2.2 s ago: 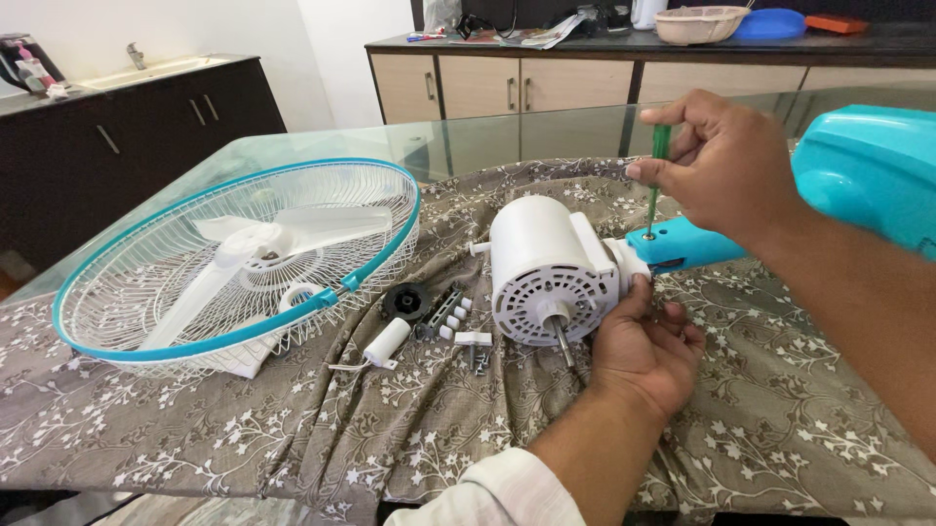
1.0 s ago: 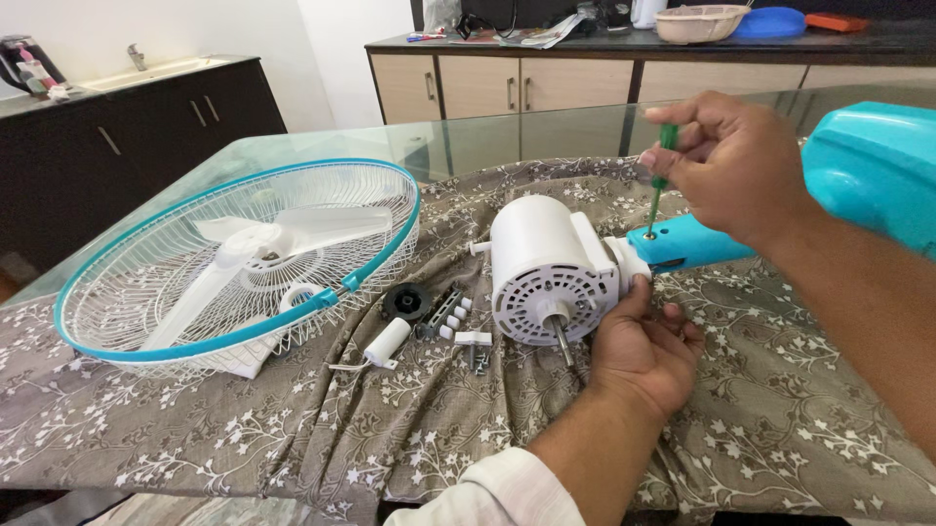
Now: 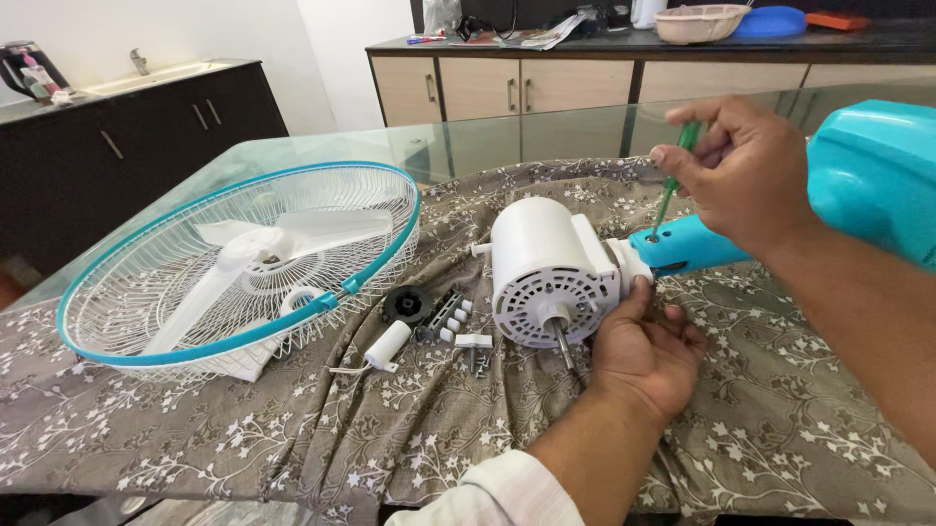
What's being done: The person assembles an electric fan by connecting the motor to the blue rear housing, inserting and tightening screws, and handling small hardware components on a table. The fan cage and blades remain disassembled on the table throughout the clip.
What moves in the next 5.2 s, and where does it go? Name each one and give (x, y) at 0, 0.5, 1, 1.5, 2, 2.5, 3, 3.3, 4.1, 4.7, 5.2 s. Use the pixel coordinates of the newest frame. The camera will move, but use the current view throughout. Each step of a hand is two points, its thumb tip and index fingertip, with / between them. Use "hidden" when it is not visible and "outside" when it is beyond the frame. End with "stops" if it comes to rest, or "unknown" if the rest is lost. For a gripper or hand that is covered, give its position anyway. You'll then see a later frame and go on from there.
green screwdriver: (674, 174) (656, 179) (662, 180) (668, 179) (658, 180) (654, 183) (677, 180) (655, 181) (666, 178) (669, 179) (652, 179)
right hand: (663, 159)/(677, 116) (647, 154)/(648, 131) (656, 152)/(663, 127) (654, 149)/(671, 131) (654, 155)/(651, 135) (642, 161)/(642, 141) (671, 172)/(673, 132) (651, 166)/(632, 128) (647, 168)/(654, 128) (644, 169)/(663, 128) (649, 169)/(634, 132)

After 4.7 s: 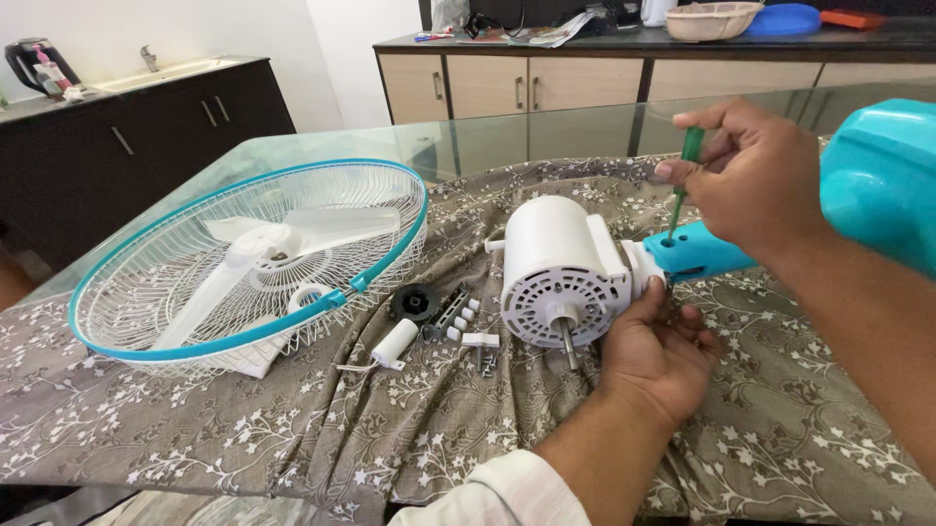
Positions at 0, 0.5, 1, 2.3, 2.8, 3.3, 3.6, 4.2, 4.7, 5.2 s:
right hand: (657, 169)/(678, 127) (664, 168)/(649, 131) (668, 163)/(692, 129) (687, 172)/(694, 122) (676, 169)/(685, 127) (664, 172)/(687, 129) (670, 173)/(658, 129) (675, 165)/(708, 128) (670, 180)/(659, 126) (678, 173)/(709, 131)

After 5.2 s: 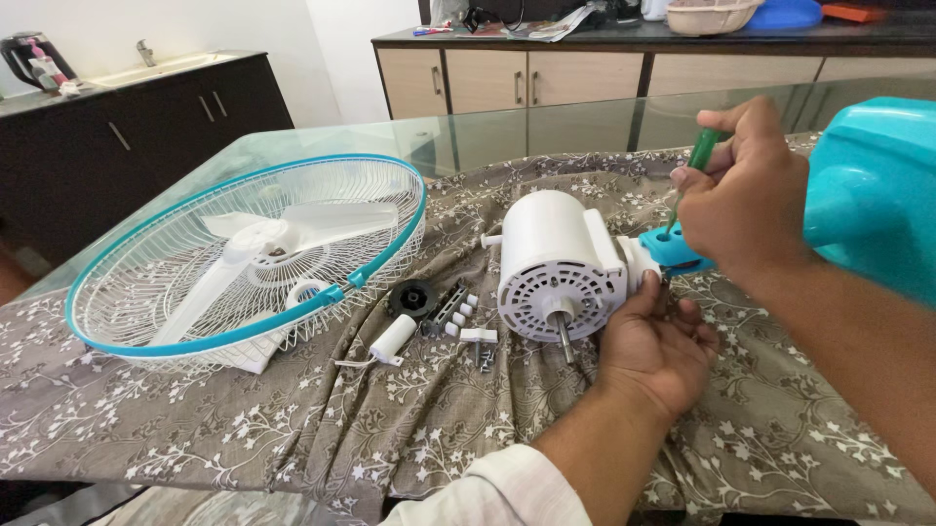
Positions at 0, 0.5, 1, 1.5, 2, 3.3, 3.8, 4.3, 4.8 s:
green screwdriver: (692, 175) (781, 236) (763, 356) (737, 346) (423, 385) (401, 396) stops
white fan motor: (562, 264) (548, 275) (515, 288) (553, 287) (553, 287) (560, 277) (562, 279) (571, 266) (607, 239)
blue fan base housing: (857, 187) (857, 187) (857, 187) (857, 187) (857, 187) (857, 187) (857, 187) (841, 233) (924, 211)
left hand: (649, 275)/(658, 289) (629, 274)/(652, 279) (607, 276)/(630, 287) (721, 392)/(696, 348) (419, 385)/(423, 368) (553, 340)/(545, 322) (552, 346)/(545, 315) (557, 335)/(583, 322) (610, 146)/(600, 153)
right hand: (680, 173)/(711, 130) (769, 225)/(825, 186) (754, 333)/(777, 303) (728, 318)/(732, 286) (620, 353)/(631, 355) (601, 314)/(605, 326) (639, 328)/(640, 344) (763, 309)/(751, 320) (771, 320)/(757, 336)

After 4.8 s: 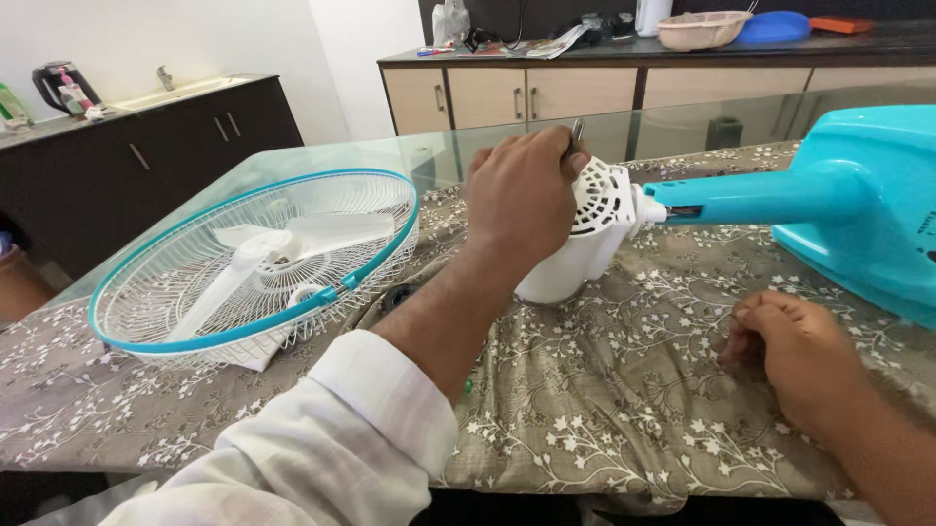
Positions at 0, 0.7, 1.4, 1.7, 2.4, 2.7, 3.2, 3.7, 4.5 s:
green screwdriver: (468, 387) (468, 387) (468, 387) (468, 387) (434, 388) (491, 357) (652, 228) (629, 237) (628, 253)
white fan motor: (581, 237) (587, 260) (560, 259) (560, 259) (560, 259) (560, 259) (560, 259) (578, 259) (582, 252)
blue fan base housing: (848, 197) (734, 157) stops
left hand: (579, 151)/(572, 158) (571, 167)/(546, 143) (623, 366)/(619, 353) (544, 368)/(541, 356) (438, 403)/(437, 381) (486, 367)/(484, 343) (582, 284)/(508, 167) (603, 284)/(527, 174) (606, 289)/(531, 181)
right hand: (751, 312)/(738, 328) (758, 313)/(745, 332) (646, 353)/(655, 372) (644, 363)/(659, 374) (640, 364)/(655, 371) (637, 326)/(640, 344) (674, 258)/(655, 234) (653, 244)/(639, 242) (628, 276)/(631, 257)

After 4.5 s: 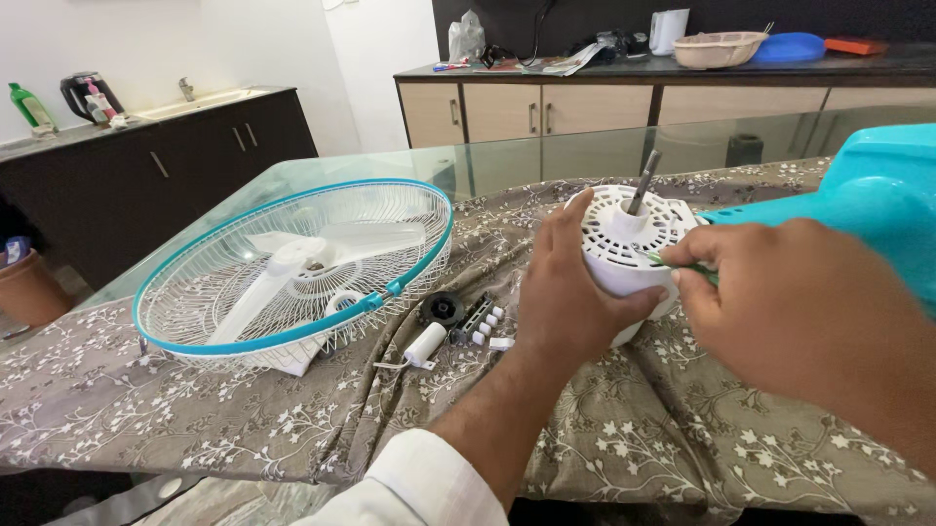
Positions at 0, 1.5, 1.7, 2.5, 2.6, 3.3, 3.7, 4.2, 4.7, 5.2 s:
green screwdriver: (684, 264) (648, 152) (656, 147) (644, 143) (642, 142) (645, 146) (639, 149) (623, 150) (623, 144) (626, 152)
white fan motor: (638, 263) (616, 253) (615, 254) (615, 253) (616, 254) (616, 257) (616, 259) (607, 268) stops
left hand: (658, 300)/(585, 194) (640, 280)/(559, 191) (640, 281)/(557, 191) (644, 279)/(558, 188) (643, 281)/(558, 188) (643, 283)/(558, 190) (609, 225)/(560, 172) (638, 119)/(658, 97) (661, 130)/(627, 123) (635, 121)/(649, 101)
right hand: (686, 287)/(685, 269) (670, 151)/(658, 130) (677, 145)/(663, 124) (660, 141)/(652, 116) (657, 142)/(649, 116) (658, 148)/(656, 116) (652, 152)/(643, 129) (641, 157)/(629, 142) (639, 164)/(620, 159) (636, 174)/(616, 175)

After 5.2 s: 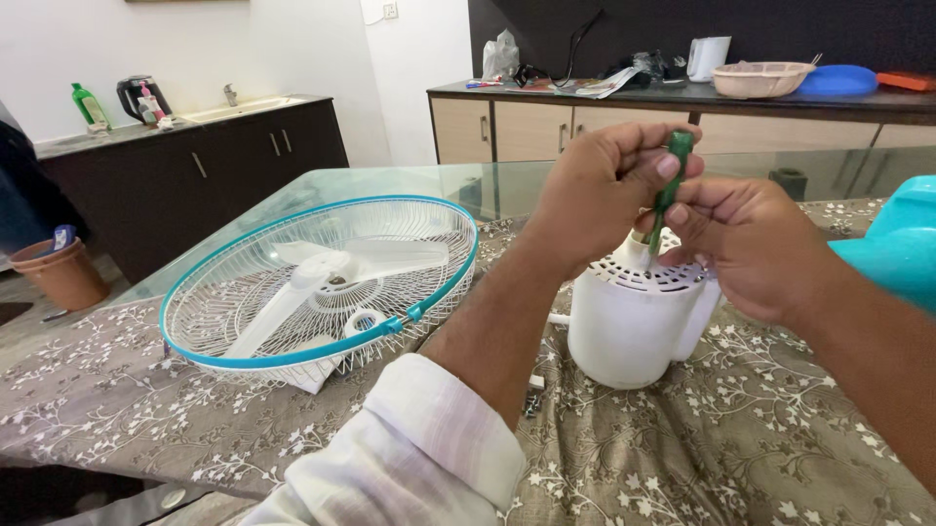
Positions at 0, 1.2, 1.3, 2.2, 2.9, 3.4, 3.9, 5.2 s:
left hand: (675, 160)/(691, 141) (696, 184)/(656, 171) (697, 187)/(651, 177) (689, 179)/(696, 166) (698, 194)/(673, 178) (687, 188)/(671, 175) (670, 174)/(695, 154) (679, 220)/(617, 151)
right hand: (672, 212)/(650, 212) (676, 216)/(664, 210) (670, 226)/(660, 210) (658, 227)/(645, 219) (660, 229)/(659, 220) (658, 232)/(651, 228) (661, 234)/(649, 234) (661, 224)/(641, 205)

